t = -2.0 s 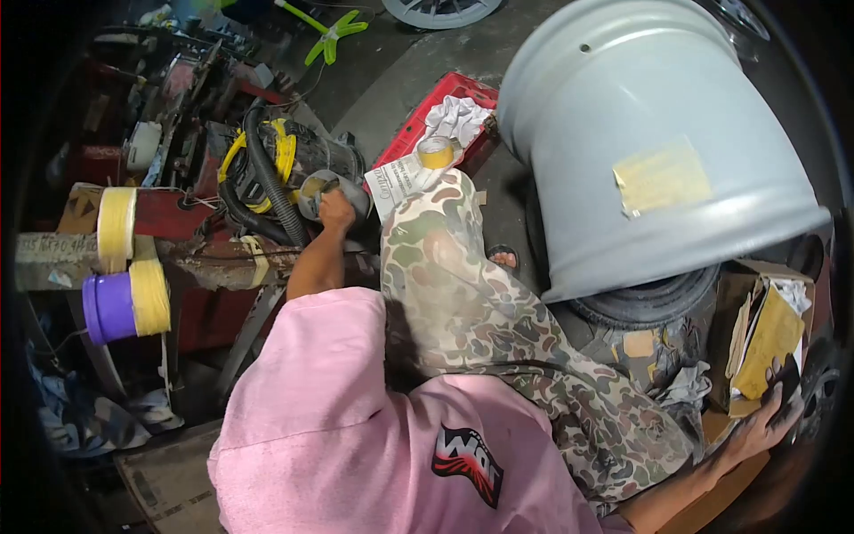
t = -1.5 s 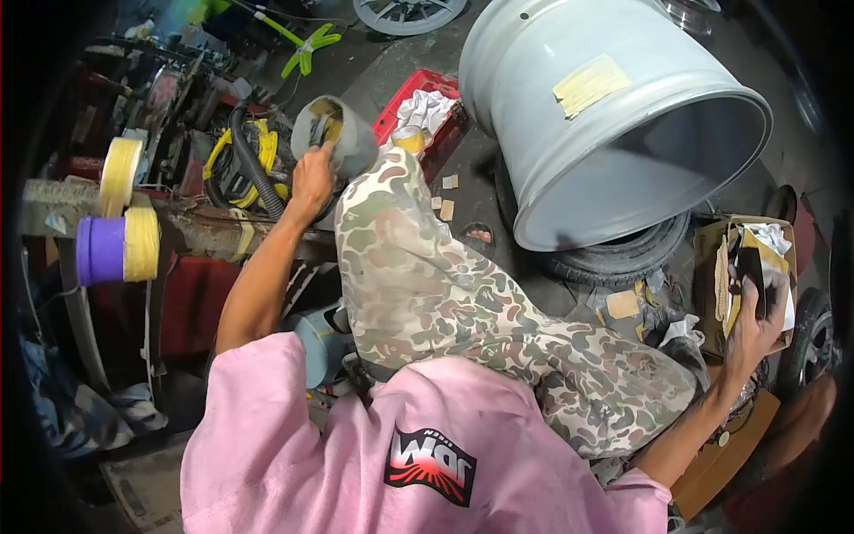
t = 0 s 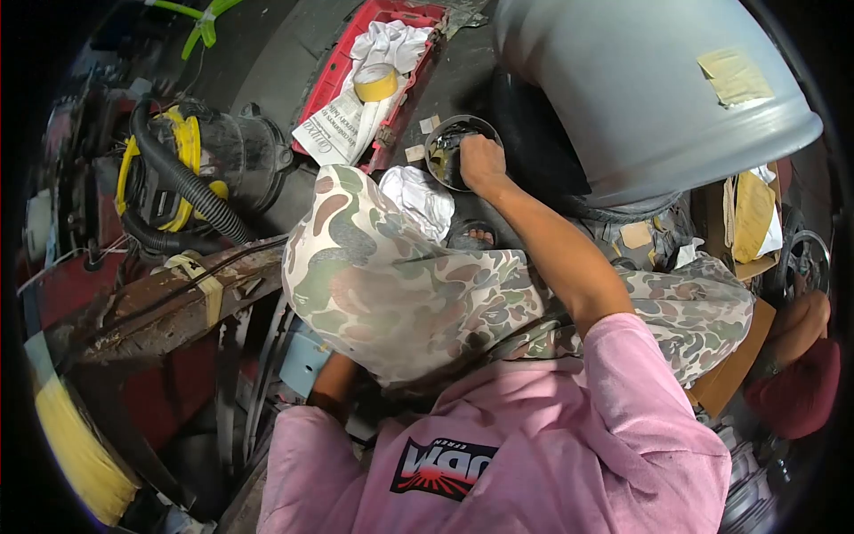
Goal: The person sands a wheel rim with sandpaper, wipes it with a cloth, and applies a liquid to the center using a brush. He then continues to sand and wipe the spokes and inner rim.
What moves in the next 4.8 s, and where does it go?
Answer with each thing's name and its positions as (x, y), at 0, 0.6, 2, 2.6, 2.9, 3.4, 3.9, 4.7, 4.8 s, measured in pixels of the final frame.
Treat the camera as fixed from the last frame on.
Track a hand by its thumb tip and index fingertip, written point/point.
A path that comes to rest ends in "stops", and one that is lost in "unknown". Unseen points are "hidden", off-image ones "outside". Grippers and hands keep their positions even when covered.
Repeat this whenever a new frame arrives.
grey primed wheel rim: (647, 87) (647, 87) (647, 87) (647, 87) (649, 82) (656, 57) (653, 54) (649, 49) (648, 46)
dark sandpaper piece: (458, 160) (475, 161) (583, 242) (649, 217) (650, 159) (593, 104) (598, 102) (606, 100) (596, 102)
white wiping cloth: (418, 200) (418, 200) (537, 240) (552, 248) (552, 248) hidden hidden hidden hidden
left hand: (412, 250)/(409, 228) (408, 269)/(395, 247) (535, 226)/(536, 233) (800, 155)/(799, 131) unknown
right hand: (470, 154)/(469, 154) (481, 163)/(484, 164) (583, 238)/(577, 239) (643, 225)/(642, 219) (652, 170)/(652, 154) (605, 115)/(598, 105) unknown

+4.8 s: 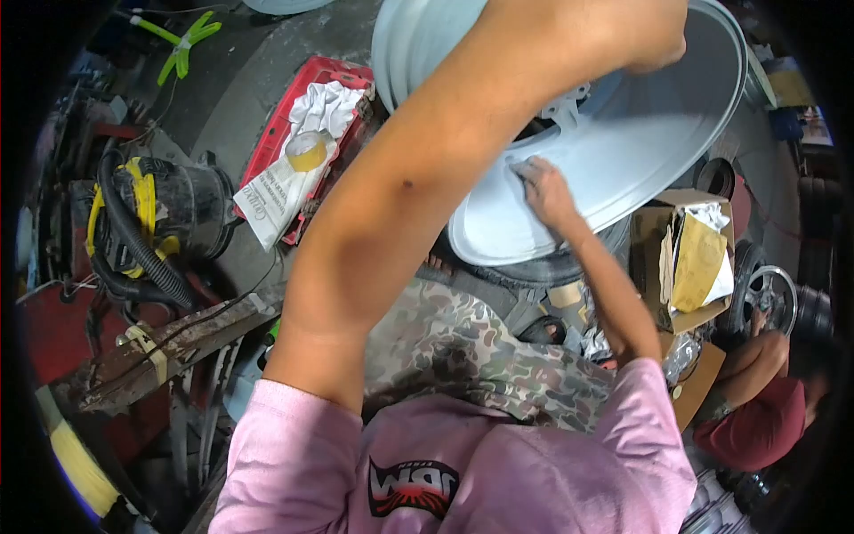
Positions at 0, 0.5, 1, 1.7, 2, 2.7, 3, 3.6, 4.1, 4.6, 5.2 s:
dark sandpaper piece: (524, 170) (524, 165) (545, 155) (532, 166) (538, 172) (534, 171) (533, 176) (540, 179) (545, 168) (554, 171) (525, 184)
left hand: outside outside outside outside outside outside (653, 4)/(670, 2) (665, 2)/(685, 3) (667, 12)/(681, 11) (680, 28)/(705, 17) (669, 19)/(694, 10)
right hand: (531, 181)/(523, 167) (534, 171)/(526, 160) (541, 167)/(536, 162) (537, 173)/(529, 161) (539, 180)/(531, 165) (538, 184)/(530, 166) (540, 187)/(534, 168) (542, 190)/(539, 169) (544, 183)/(541, 168) (550, 188)/(541, 166) (535, 192)/(528, 177)

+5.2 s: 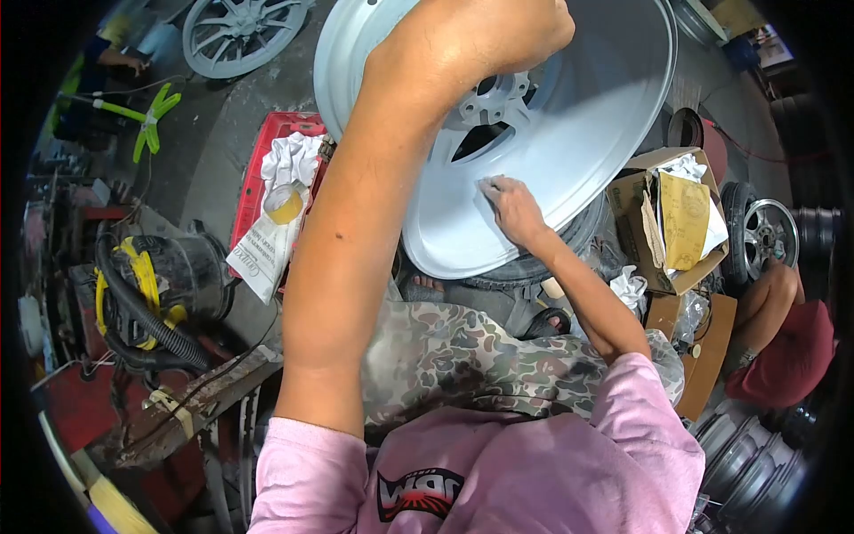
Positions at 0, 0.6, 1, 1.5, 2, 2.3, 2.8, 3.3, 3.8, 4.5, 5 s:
grey primed wheel rim: (510, 123) (509, 116) (515, 123) (518, 123) (517, 122) (516, 118) (497, 108) (488, 110) (492, 114) (497, 118) (505, 118)
dark sandpaper piece: (490, 188) (498, 189) (507, 173) (504, 183) (476, 177) (478, 172) (484, 169) (500, 155) (510, 156) (516, 165) (510, 171)
left hand: outside outside outside (562, 2)/outside outside outside outside outside outside outside outside
right hand: (502, 194)/(492, 181) (504, 194)/(493, 179) (508, 192)/(497, 178) (506, 192)/(500, 183) (496, 187)/(484, 177) (492, 177)/(483, 171) (494, 177)/(490, 170) (496, 170)/(494, 168) (507, 177)/(498, 168) (495, 181)/(507, 165) (490, 188)/(500, 174)

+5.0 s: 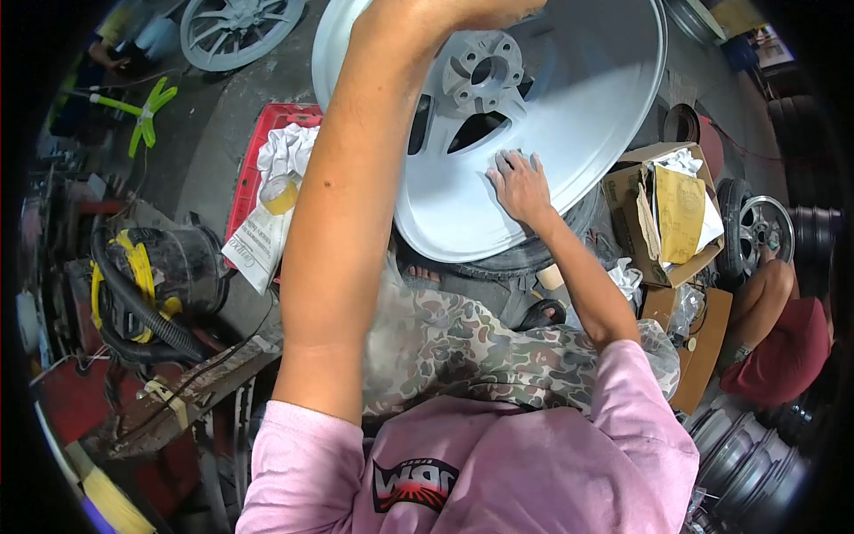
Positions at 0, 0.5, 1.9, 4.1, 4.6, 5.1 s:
right hand: (485, 178)/(495, 165) (480, 166)/(486, 163) (489, 159)/(492, 155) unknown

